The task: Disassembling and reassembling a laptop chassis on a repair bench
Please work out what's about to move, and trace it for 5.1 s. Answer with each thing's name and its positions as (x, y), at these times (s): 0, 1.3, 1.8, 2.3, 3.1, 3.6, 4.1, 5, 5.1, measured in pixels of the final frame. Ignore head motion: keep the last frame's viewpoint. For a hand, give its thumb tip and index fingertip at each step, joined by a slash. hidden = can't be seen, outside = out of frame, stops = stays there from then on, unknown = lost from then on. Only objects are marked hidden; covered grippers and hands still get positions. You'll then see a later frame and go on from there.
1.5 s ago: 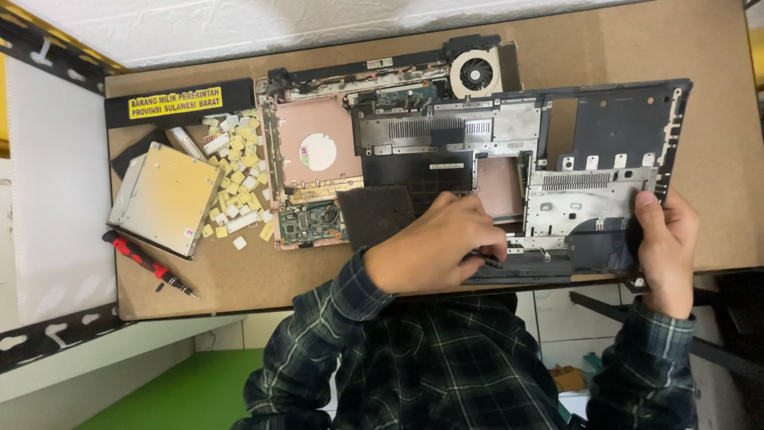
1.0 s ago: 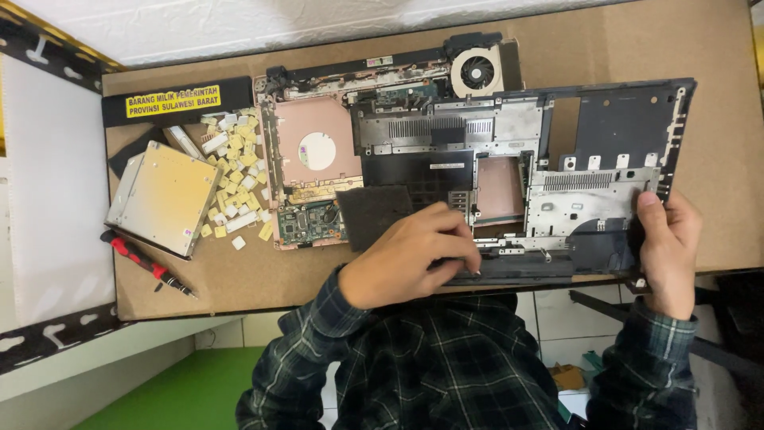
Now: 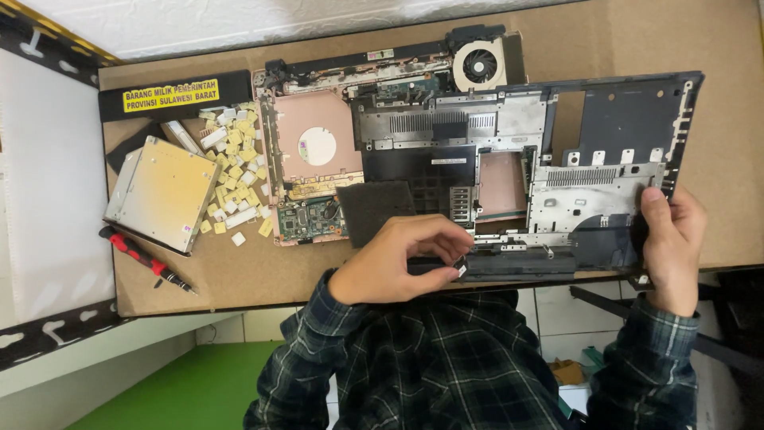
left hand: (458, 272)/(471, 247) (499, 241)/(510, 240) (495, 244)/(512, 241) (489, 231)/(502, 217) (422, 250)/(424, 248) (421, 241)/(417, 247) (426, 241)/(418, 248) (430, 243)/(423, 237) (431, 248)/(425, 236)

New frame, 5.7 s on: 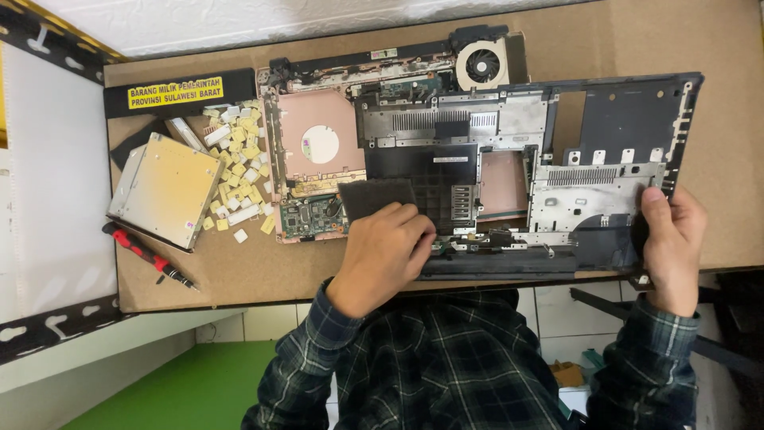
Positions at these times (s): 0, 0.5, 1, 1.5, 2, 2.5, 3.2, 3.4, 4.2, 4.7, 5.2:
dark gray square sponge: (378, 203) (378, 203) (378, 203) (380, 203) (375, 212) (361, 280) (414, 330) (474, 342) (411, 207) (365, 121) (360, 124)
left hand: (430, 233)/(424, 238) (430, 232)/(424, 239) (430, 232)/(426, 236) (414, 226)/(410, 205) (360, 217)/(360, 202) (360, 288)/(369, 284) (419, 354)/(430, 327) (453, 357)/(474, 345) (390, 232)/(405, 206) (341, 127)/(357, 115) (355, 144)/(357, 140)
right hand: (650, 188)/(639, 208) (652, 187)/(646, 213) (651, 188)/(643, 211) (649, 187)/(642, 212) (652, 189)/(644, 208) (656, 187)/(650, 209) (656, 185)/(659, 218) (656, 185)/(655, 217) (654, 188)/(639, 208) (652, 191)/(637, 205) (652, 190)/(651, 221)

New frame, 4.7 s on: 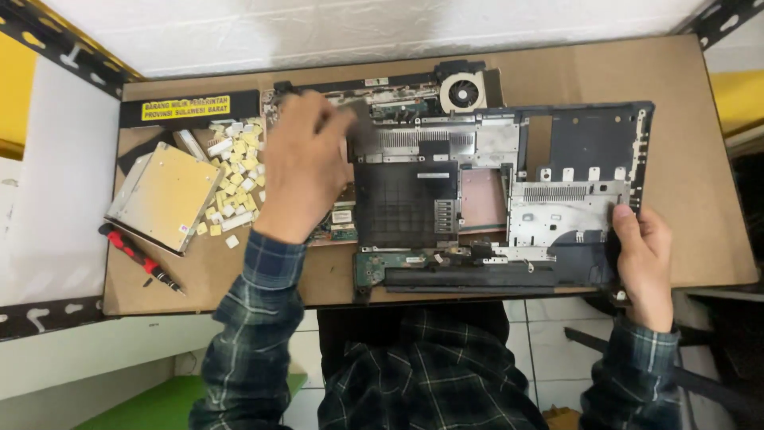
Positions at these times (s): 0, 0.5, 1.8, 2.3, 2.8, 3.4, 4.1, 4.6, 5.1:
dark gray square sponge: (356, 129) (351, 133) (314, 91) (339, 149) (337, 145) (414, 222) (471, 222) (604, 115) (659, 119)
left hand: (333, 132)/(347, 121) (345, 151)/(347, 145) (330, 74)/(304, 105) (348, 164)/(332, 173) (315, 151)/(340, 129) (392, 226)/(413, 216) (432, 231)/(457, 229) (583, 118)/(594, 111) (658, 140)/(657, 112)
right hand: (623, 207)/(610, 221) (623, 206)/(624, 235) (619, 209)/(620, 237) (617, 208)/(617, 234) (621, 208)/(623, 235) (620, 208)/(622, 234) (642, 207)/(647, 241) (647, 211)/(650, 241) (710, 229)/(619, 187)

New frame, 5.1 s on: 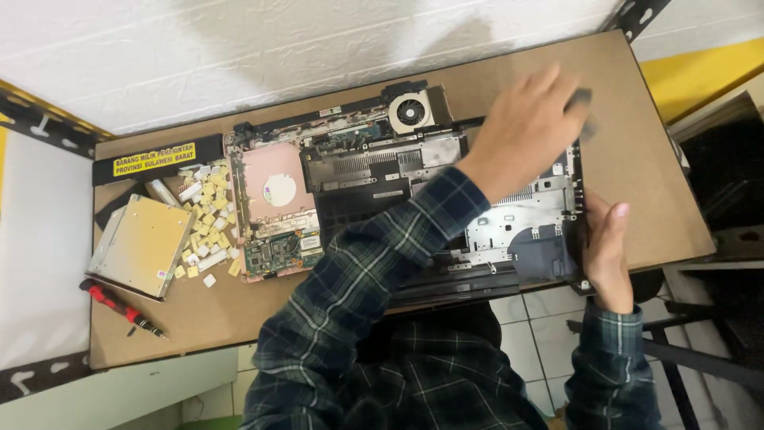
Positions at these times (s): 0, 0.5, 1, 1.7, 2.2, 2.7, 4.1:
black laptop bottom case: (451, 208) (447, 206) (448, 206) (451, 204) (448, 205) (450, 205) (539, 191)
dark gray square sponge: (578, 112) (541, 212) (519, 225) (530, 223) (531, 243) (537, 255) (110, 306)
left hand: (581, 131)/(575, 106) (529, 234)/(529, 234) (503, 237)/(511, 233) (520, 243)/(519, 229) (570, 268)/(565, 276) (562, 306)/(558, 306) (116, 334)/(107, 306)
right hand: (626, 207)/(556, 179) (626, 209)/(548, 184) (612, 210)/(551, 184) (622, 209)/(554, 186) (630, 211)/(546, 189) (601, 194)/(560, 184) (639, 197)/(636, 226)

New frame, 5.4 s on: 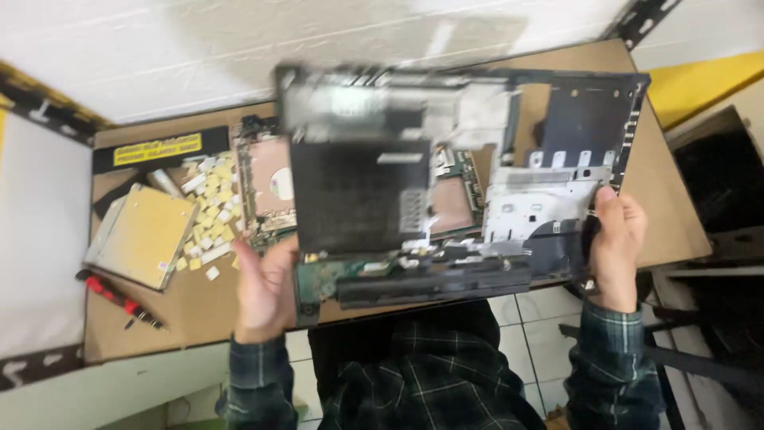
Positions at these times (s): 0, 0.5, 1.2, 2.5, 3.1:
black laptop bottom case: (466, 185) (341, 194) (245, 117) (427, 153) (435, 160)
left hand: (234, 247)/(333, 228) (205, 253)/(211, 227) (121, 257)/(124, 215) (294, 231)/(298, 211) (298, 241)/(301, 218)
right hand: (606, 191)/(609, 222) (501, 173)/(477, 155) (503, 214)/(497, 186) (476, 205)/(483, 175) (490, 232)/(472, 205)

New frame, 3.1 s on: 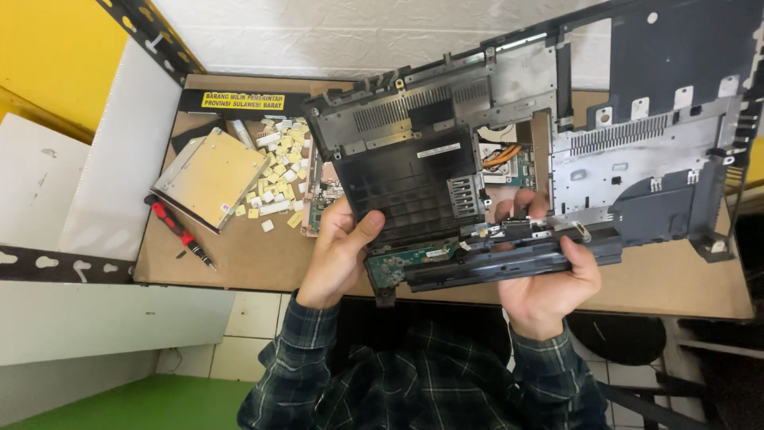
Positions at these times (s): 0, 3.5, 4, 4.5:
left hand: (383, 208)/(389, 187) (302, 161)/(306, 159) (291, 153)/(293, 153) (298, 152)/(390, 126)

